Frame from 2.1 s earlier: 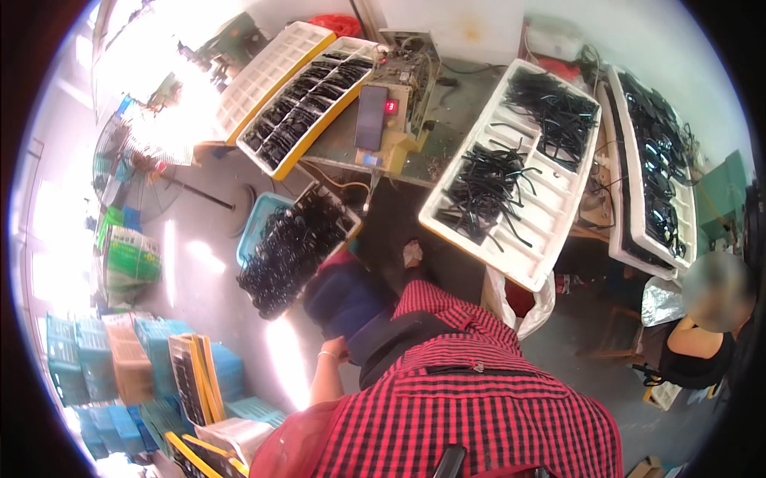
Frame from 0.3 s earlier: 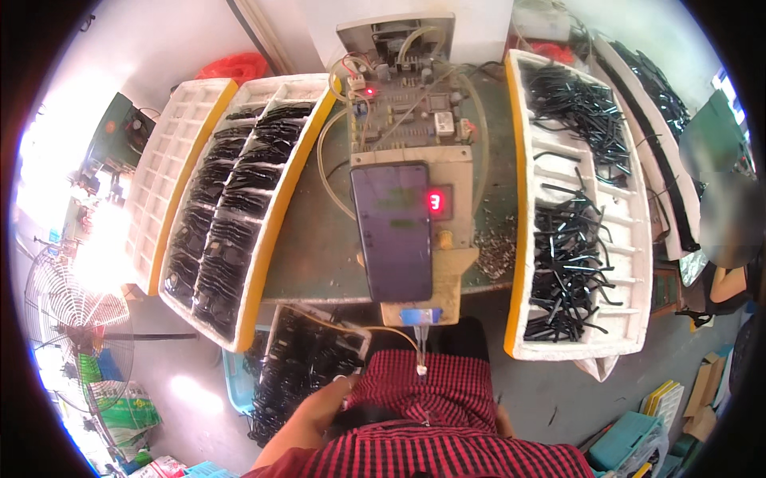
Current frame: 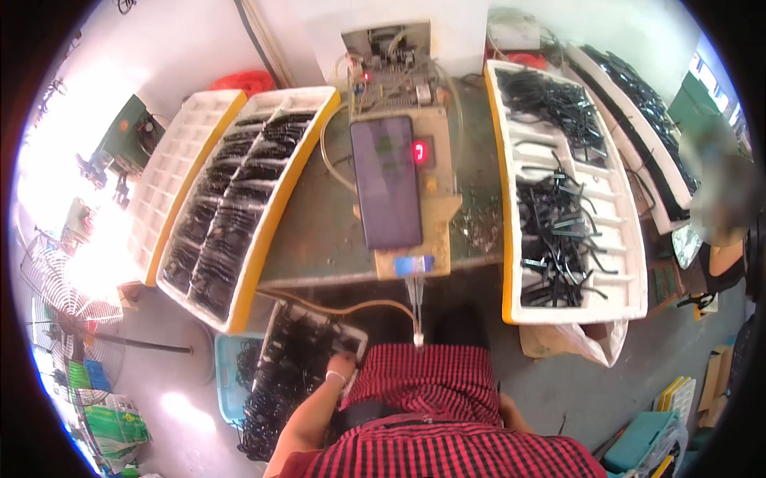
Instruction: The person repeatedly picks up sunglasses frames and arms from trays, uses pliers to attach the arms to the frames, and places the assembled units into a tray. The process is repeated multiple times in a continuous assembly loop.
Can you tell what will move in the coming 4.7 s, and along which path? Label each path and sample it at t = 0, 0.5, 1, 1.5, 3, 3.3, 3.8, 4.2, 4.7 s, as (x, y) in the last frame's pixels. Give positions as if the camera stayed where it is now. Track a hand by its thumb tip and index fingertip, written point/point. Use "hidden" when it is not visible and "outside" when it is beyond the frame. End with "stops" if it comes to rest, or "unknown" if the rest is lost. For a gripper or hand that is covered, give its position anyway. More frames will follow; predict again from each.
black sunglasses: hidden hidden hidden hidden hidden hidden hidden (306, 379) (326, 383)
left hand: (354, 360)/(351, 360) (331, 341)/(316, 339) (333, 357)/(320, 343) (335, 352)/(331, 347) (322, 370)/(320, 367) (318, 341)/(314, 337) (333, 321)/(317, 319) (296, 369)/(314, 374) (322, 359)/(354, 362)
right hand: (487, 401)/(491, 397) (503, 396)/(511, 395) (497, 393)/(507, 391) (500, 393)/(510, 390) (510, 390)/(516, 385) (508, 383)/(513, 378) (499, 394)/(511, 391) (503, 392)/(511, 390) (507, 395)/(513, 390)

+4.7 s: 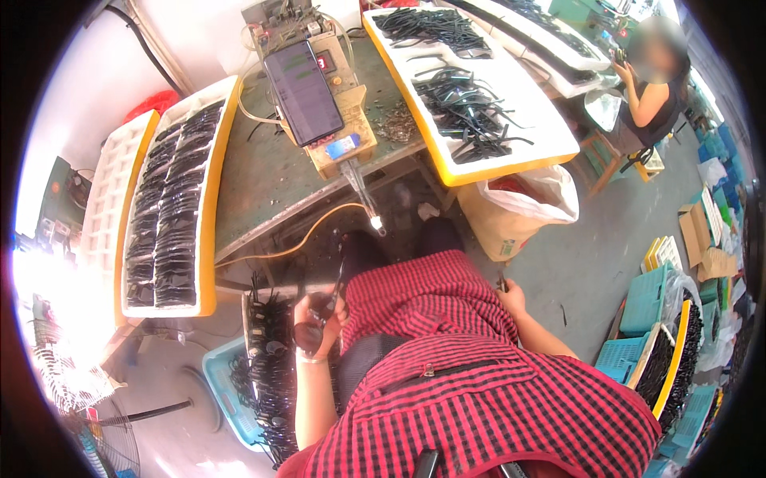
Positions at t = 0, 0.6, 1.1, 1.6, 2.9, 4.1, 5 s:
metal pliers with dark handles: (502, 282) (488, 250) (439, 243) (437, 231) (435, 210) stops
black sunglasses: (315, 323) (400, 311) (396, 337) (375, 291) (356, 267) stops
black sunglasses temple arm: hidden (466, 241) (421, 266) (424, 244) (426, 218) stops
left hand: (301, 298)/(333, 288) (381, 266)/(421, 268) (391, 303)/(390, 277) (371, 256)/(387, 253) (349, 232)/(368, 227) stops
right hand: (496, 290)/(500, 285) (458, 267)/(451, 240) (417, 264)/(413, 267) (416, 244)/(413, 246) (416, 218)/(409, 221) (420, 219)/(412, 220) (423, 218)/(415, 220)

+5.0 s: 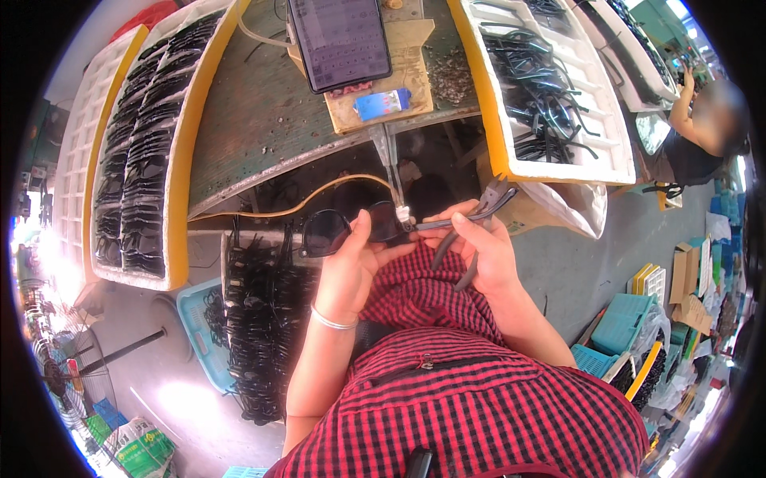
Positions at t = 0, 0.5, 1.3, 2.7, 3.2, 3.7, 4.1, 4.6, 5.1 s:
metal pliers with dark handles: (483, 208) (467, 254) (521, 105) (494, 60) (499, 218) (484, 277) (477, 306) (464, 268) (485, 264)
black sunglasses: (353, 228) (349, 284) (293, 284) (319, 220) (242, 119) (242, 133) stops
black sunglasses temple arm: (468, 217) (447, 267) hidden hidden hidden hidden hidden hidden hidden
left hand: (359, 212)/(388, 208) (339, 265)/(386, 264) (294, 272)/(335, 226) (330, 218)/(321, 193) (252, 125)/(232, 116) (260, 306)/(253, 305) (268, 309)/(264, 301) (282, 272)/(270, 271) (289, 307)/(281, 313)
right hand: (459, 215)/(449, 212) (456, 252)/(437, 265) (509, 106)/(488, 98) (514, 80)/(508, 60) (485, 241)/(480, 215) (476, 283)/(461, 285) (480, 293)/(461, 290) (468, 302)/(446, 288) (482, 291)/(463, 283)

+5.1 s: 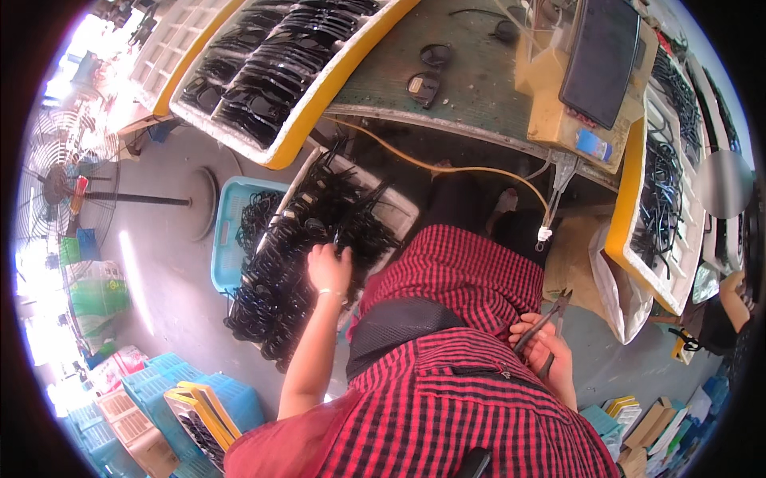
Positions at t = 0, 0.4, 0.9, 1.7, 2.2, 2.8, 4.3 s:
metal pliers with dark handles: (555, 311) (555, 309) (587, 333) (552, 282) (576, 253) (587, 255) (590, 258)
black sunglasses: hidden (333, 234) (327, 296) (515, 269) (488, 231) stops
black sunglasses temple arm: hidden hidden hidden (565, 268) (568, 250) (574, 252) (574, 253)
left hand: (346, 250)/(334, 251) (342, 240)/(330, 245) (323, 256)/(330, 254) (503, 273)/(508, 269) (512, 241)/(520, 228) (515, 238)/(525, 219) (516, 239)/(529, 220)
right hand: (543, 331)/(528, 317) (543, 328)/(528, 315) (554, 343)/(549, 328) (536, 283)/(535, 282) (551, 254)/(548, 247) (556, 255)/(554, 243) (559, 255)/(554, 244)

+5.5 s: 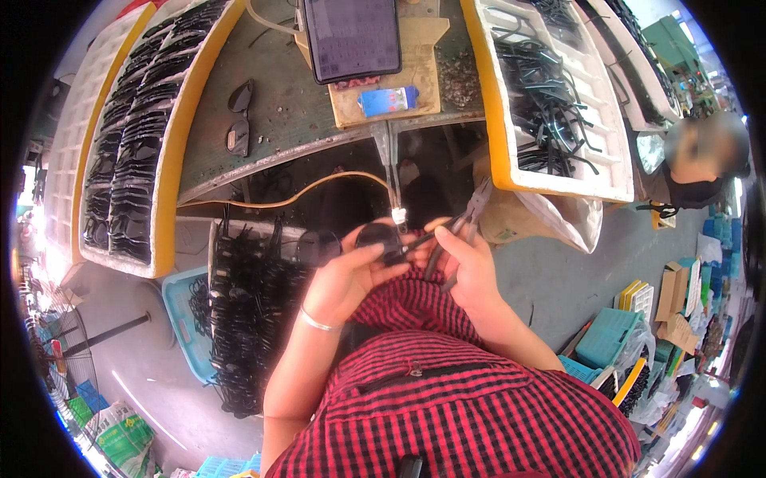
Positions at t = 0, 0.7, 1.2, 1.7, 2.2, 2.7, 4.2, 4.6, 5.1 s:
metal pliers with dark handles: (473, 212) (561, 139) (391, 105) (365, 90) (491, 177) (432, 261) (513, 133) (516, 222) (527, 215)
black sunglasses: (348, 244) (328, 273) (317, 278) (289, 279) (267, 269) (304, 270) (222, 107) (228, 110) (225, 124)
left hand: (377, 246)/(391, 222) (356, 282)/(378, 248) (351, 291)/(373, 256) (320, 285)/(338, 253) (305, 230)/(316, 198) (357, 238)/(372, 210) (228, 115)/(206, 117) (243, 119)/(219, 126) (257, 291)/(252, 289)
right hand: (442, 229)/(431, 226) (557, 128)/(532, 120) (416, 129)/(429, 105) (397, 99)/(411, 78) (451, 230)/(447, 215) (459, 265)/(448, 219) (502, 139)/(516, 110) (494, 227)/(514, 204) (500, 233)/(509, 210)

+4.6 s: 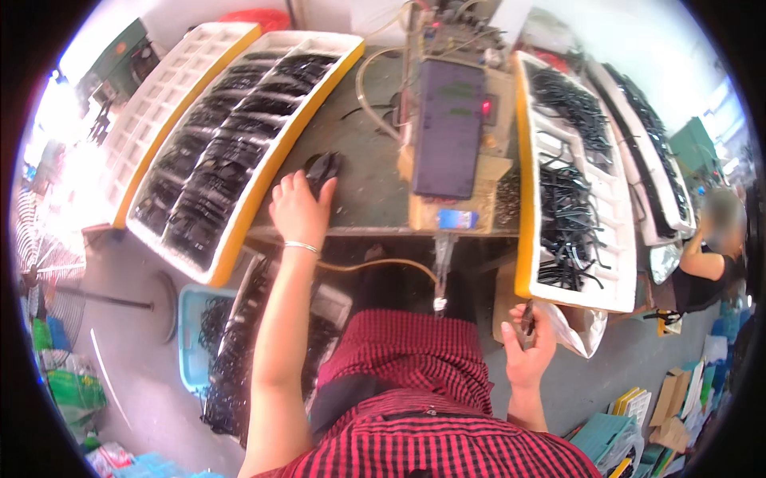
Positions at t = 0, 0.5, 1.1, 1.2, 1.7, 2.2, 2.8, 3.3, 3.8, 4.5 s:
metal pliers with dark handles: (527, 323) (536, 318) (520, 317) (522, 312) (537, 342) (545, 347) (555, 333) stops
black sunglasses: hidden hidden (287, 347) (286, 347) (209, 358) (407, 372) (506, 399) (507, 395) stops
left hand: (324, 185)/(301, 182) (281, 331)/(276, 328) (298, 347)/(281, 356) (294, 347)/(281, 357) (210, 343)/(224, 345) (447, 320)/(461, 359) (426, 177)/(405, 119) (440, 177)/(396, 115) (424, 169)/(389, 113) (453, 156)/(385, 92)
right hand: (508, 325)/(528, 308) (512, 330)/(523, 313) (498, 335)/(507, 319) (497, 331)/(506, 314) (505, 354)/(510, 333) (483, 353)/(487, 333) (517, 337)/(522, 326) stops

